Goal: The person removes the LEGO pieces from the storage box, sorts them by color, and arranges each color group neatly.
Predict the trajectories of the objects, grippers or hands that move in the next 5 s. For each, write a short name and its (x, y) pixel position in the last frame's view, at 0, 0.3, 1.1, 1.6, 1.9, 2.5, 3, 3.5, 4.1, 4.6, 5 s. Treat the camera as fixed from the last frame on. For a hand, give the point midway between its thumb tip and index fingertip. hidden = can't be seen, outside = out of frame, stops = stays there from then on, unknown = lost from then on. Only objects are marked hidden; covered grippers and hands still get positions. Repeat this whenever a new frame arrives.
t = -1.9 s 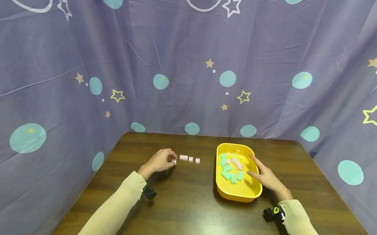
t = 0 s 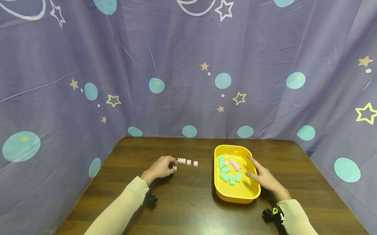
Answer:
left hand: (172, 168) (171, 168) (185, 157) (203, 152) (213, 152) (222, 154) (226, 158) (225, 161) (224, 163) (224, 164) (228, 162)

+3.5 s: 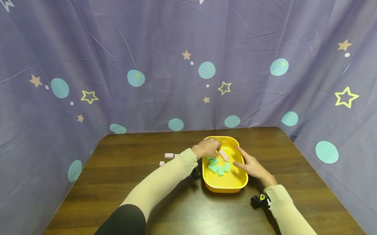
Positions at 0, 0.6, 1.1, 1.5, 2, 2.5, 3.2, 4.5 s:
small pink square brick: hidden hidden hidden (219, 153) (217, 148) (208, 146) (191, 151) (172, 162)
left hand: (213, 153) (212, 156) (212, 156) (215, 154) (215, 150) (206, 147) (188, 153) (170, 163)

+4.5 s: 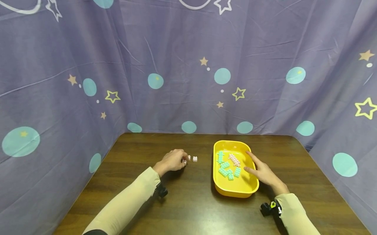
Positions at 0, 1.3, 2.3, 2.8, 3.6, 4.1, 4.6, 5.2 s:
left hand: (182, 163) (179, 165) (186, 158) (204, 150) (225, 150) (230, 153) (232, 154) (232, 160)

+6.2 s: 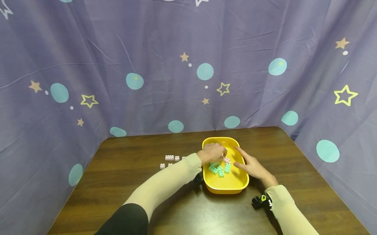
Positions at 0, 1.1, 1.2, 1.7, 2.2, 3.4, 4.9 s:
long pink brick with pegs: (225, 159) (217, 146) (213, 146) (194, 150) (187, 157) (183, 167) (183, 167)
left hand: (220, 158) (213, 145) (208, 144) (188, 149) (182, 157) (178, 166) (176, 167)

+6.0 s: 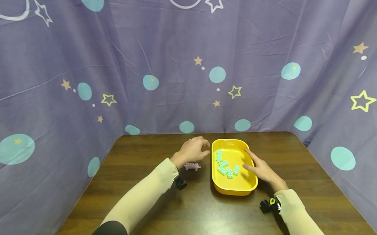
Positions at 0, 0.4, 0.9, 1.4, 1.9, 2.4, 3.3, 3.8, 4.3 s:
mint green brick: (236, 170) (236, 170) (236, 170) (236, 170) (236, 170) (236, 169) (233, 162) (217, 155) (192, 160)
left hand: (205, 150) (220, 155) (229, 167) (232, 171) (233, 171) (233, 170) (230, 163) (214, 156) (189, 161)

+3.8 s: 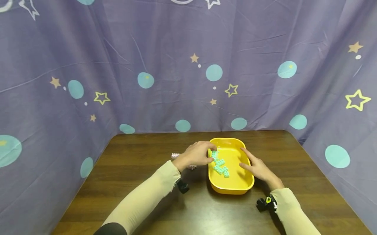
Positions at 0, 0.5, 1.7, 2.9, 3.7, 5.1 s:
mint green brick: (214, 155) (188, 160) (164, 178) (163, 180) stops
left hand: (211, 155) (185, 161) (161, 178) (160, 179) (160, 180) (187, 162)

